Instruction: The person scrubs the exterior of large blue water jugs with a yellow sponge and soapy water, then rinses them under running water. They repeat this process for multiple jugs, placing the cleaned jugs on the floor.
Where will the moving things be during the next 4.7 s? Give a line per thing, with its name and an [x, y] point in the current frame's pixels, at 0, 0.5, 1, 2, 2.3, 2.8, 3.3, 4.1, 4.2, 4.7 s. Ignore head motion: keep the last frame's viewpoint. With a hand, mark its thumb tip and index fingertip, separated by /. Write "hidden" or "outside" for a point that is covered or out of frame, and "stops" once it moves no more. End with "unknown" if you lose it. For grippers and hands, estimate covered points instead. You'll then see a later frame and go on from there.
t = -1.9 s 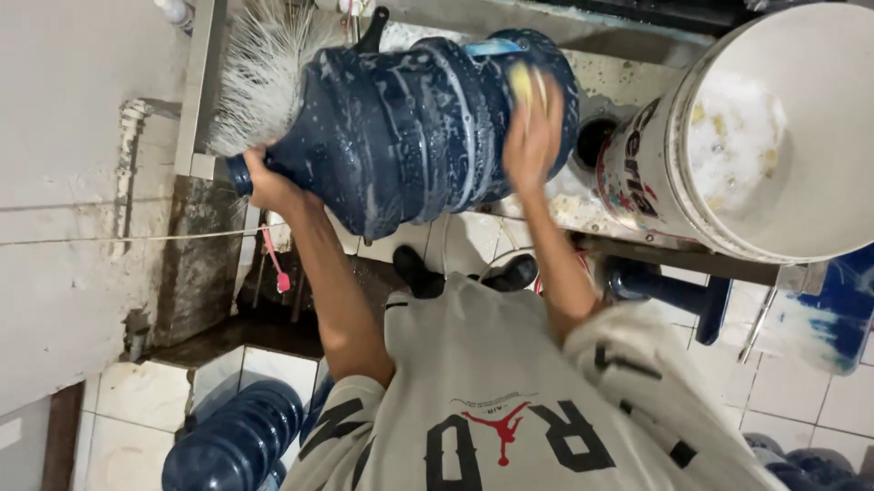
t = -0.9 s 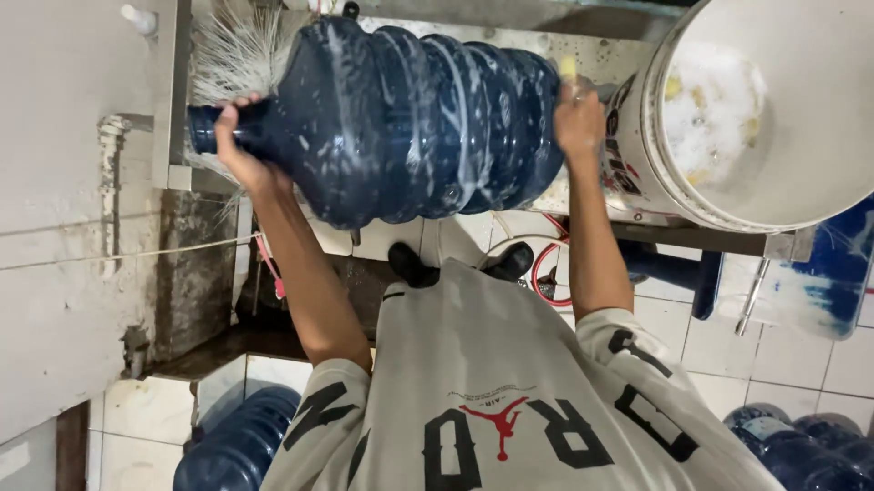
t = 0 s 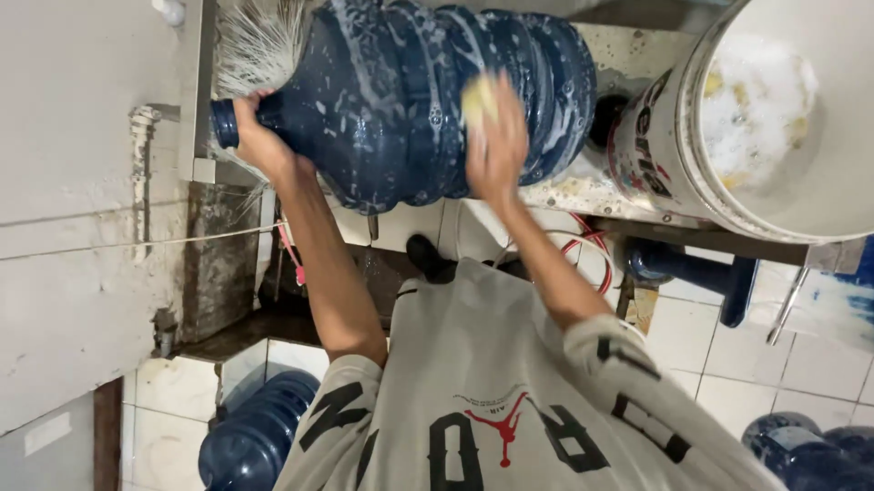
large blue water jug: [417, 105] [409, 102] [416, 102] [400, 111] [404, 110] [412, 116] [409, 112] [414, 111] [411, 105] [404, 98]
yellow sponge: [479, 101] [417, 73] [384, 83] [548, 107] [583, 81] [524, 125] [563, 133] [462, 42] [449, 116] [365, 164]
left hand: [243, 96]/[258, 94] [246, 102]/[256, 106] [253, 103]/[261, 110] [239, 133]/[253, 139] [235, 127]/[255, 132] [244, 107]/[251, 104] [238, 105]/[245, 103] [258, 93]/[259, 100] [249, 93]/[252, 99] [239, 83]/[250, 88]
right hand: [481, 109]/[478, 82] [415, 101]/[416, 70] [391, 104]/[400, 76] [547, 135]/[557, 117] [585, 88]/[577, 88] [513, 144]/[522, 116] [552, 137]/[566, 113] [477, 83]/[471, 57] [450, 141]/[457, 106] [367, 168]/[362, 142]

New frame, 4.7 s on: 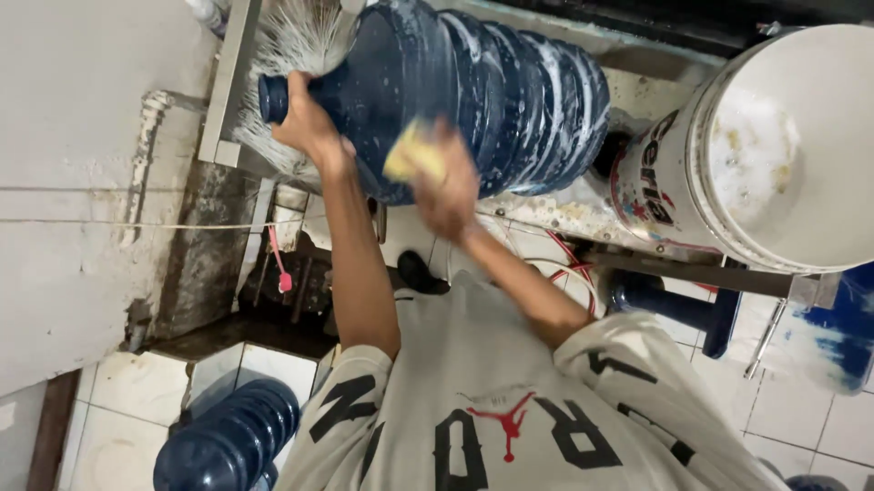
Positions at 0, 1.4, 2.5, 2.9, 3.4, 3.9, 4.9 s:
large blue water jug: [448, 104] [453, 115] [450, 100] [427, 120] [423, 117] [431, 110] [448, 110]
yellow sponge: [412, 155] [554, 67] [532, 85] [539, 73] [567, 71] [600, 109] [538, 155]
left hand: [300, 70]/[309, 76] [317, 65]/[310, 65] [300, 65]/[297, 71] [273, 105]/[280, 109] [266, 113]/[276, 113] [273, 64]/[282, 63] [297, 61]/[304, 62]
right hand: [415, 159]/[413, 135] [566, 85]/[561, 73] [526, 115]/[535, 97] [530, 95]/[540, 79] [569, 98]/[576, 76] [602, 114]/[596, 124] [525, 167]/[533, 141]

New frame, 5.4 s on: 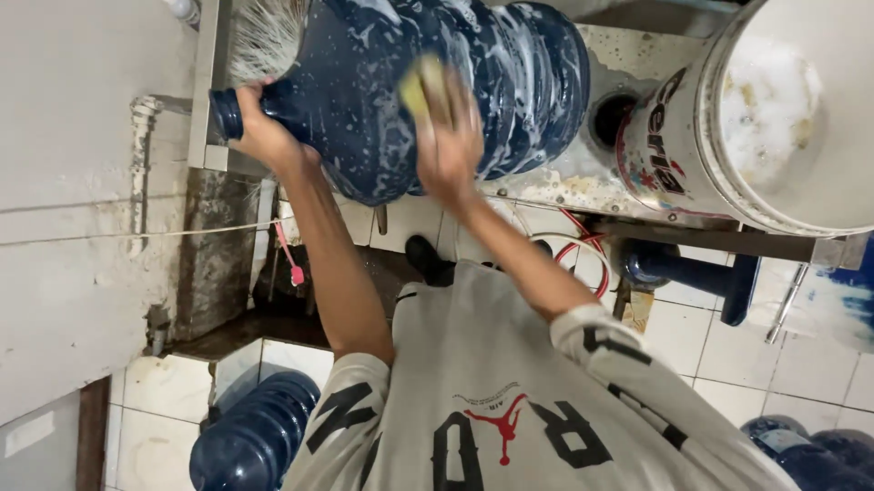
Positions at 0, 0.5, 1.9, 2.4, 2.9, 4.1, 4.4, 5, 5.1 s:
large blue water jug: [417, 93] [394, 108] [379, 131] [426, 68] [553, 64] [559, 91] [562, 86] [567, 76] [587, 72]
yellow sponge: [426, 87] [549, 121] [547, 62] [634, 99] [660, 42] [484, 108] [531, 107] [618, 104] [638, 103]
left hand: [251, 82]/[256, 82] [219, 109]/[230, 107] [200, 91]/[207, 99] outside/[275, 1] [647, 27]/outside [612, 71]/[626, 3] unknown
right hand: [419, 127]/[414, 100] [539, 152]/[555, 133] [556, 106]/[551, 102] [634, 117]/[627, 114] [629, 82]/[651, 35] [492, 137]/[503, 96] [475, 117]/[481, 99] [626, 44]/[641, 3] [640, 134]/[646, 99]

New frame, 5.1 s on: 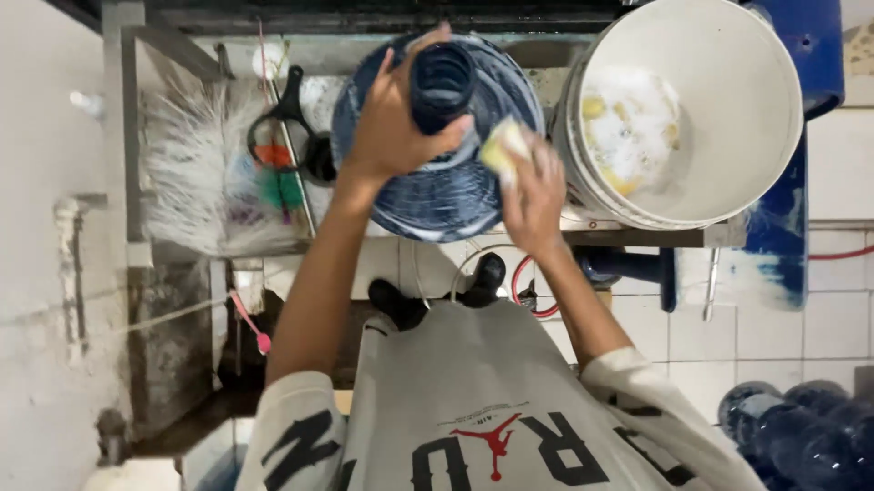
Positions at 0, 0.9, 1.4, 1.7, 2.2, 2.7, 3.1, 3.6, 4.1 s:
large blue water jug: [437, 136] [535, 428] outside outside outside outside outside outside outside
left hand: [464, 127]/[434, 47] [517, 449]/[542, 487] outside outside outside outside outside outside outside
right hand: [511, 173]/[508, 142] [429, 425]/[427, 441] outside outside outside outside outside outside outside

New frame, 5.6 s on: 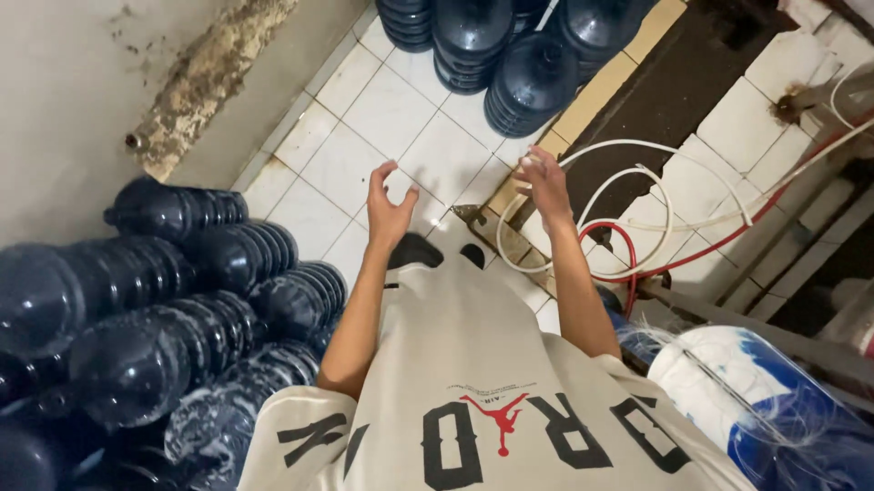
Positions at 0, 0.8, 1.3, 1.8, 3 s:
large blue water jug: outside outside outside outside [641, 134]
left hand: [413, 189]/[392, 167] outside outside outside [726, 97]/[776, 82]
right hand: [524, 163]/[528, 150] outside outside outside [617, 219]/[598, 204]

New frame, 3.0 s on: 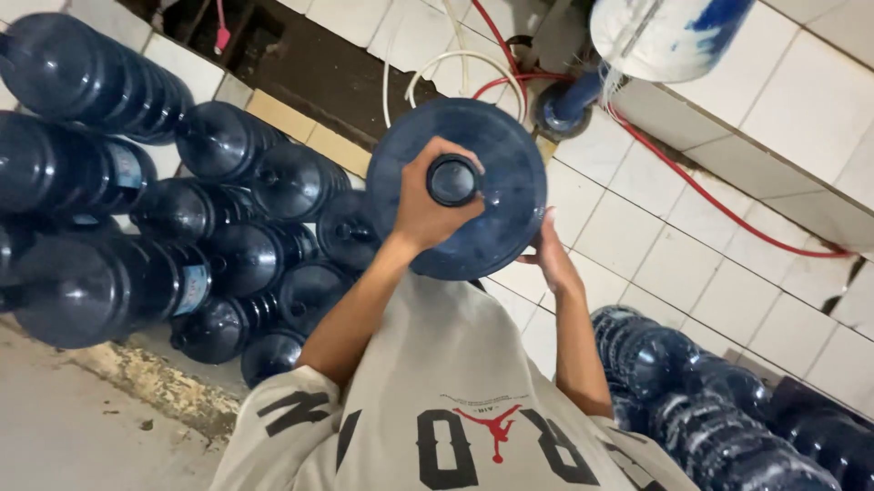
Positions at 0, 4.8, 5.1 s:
large blue water jug: [456, 188] outside outside
left hand: [479, 195]/[468, 163] outside outside
right hand: [552, 207]/[519, 205] outside unknown

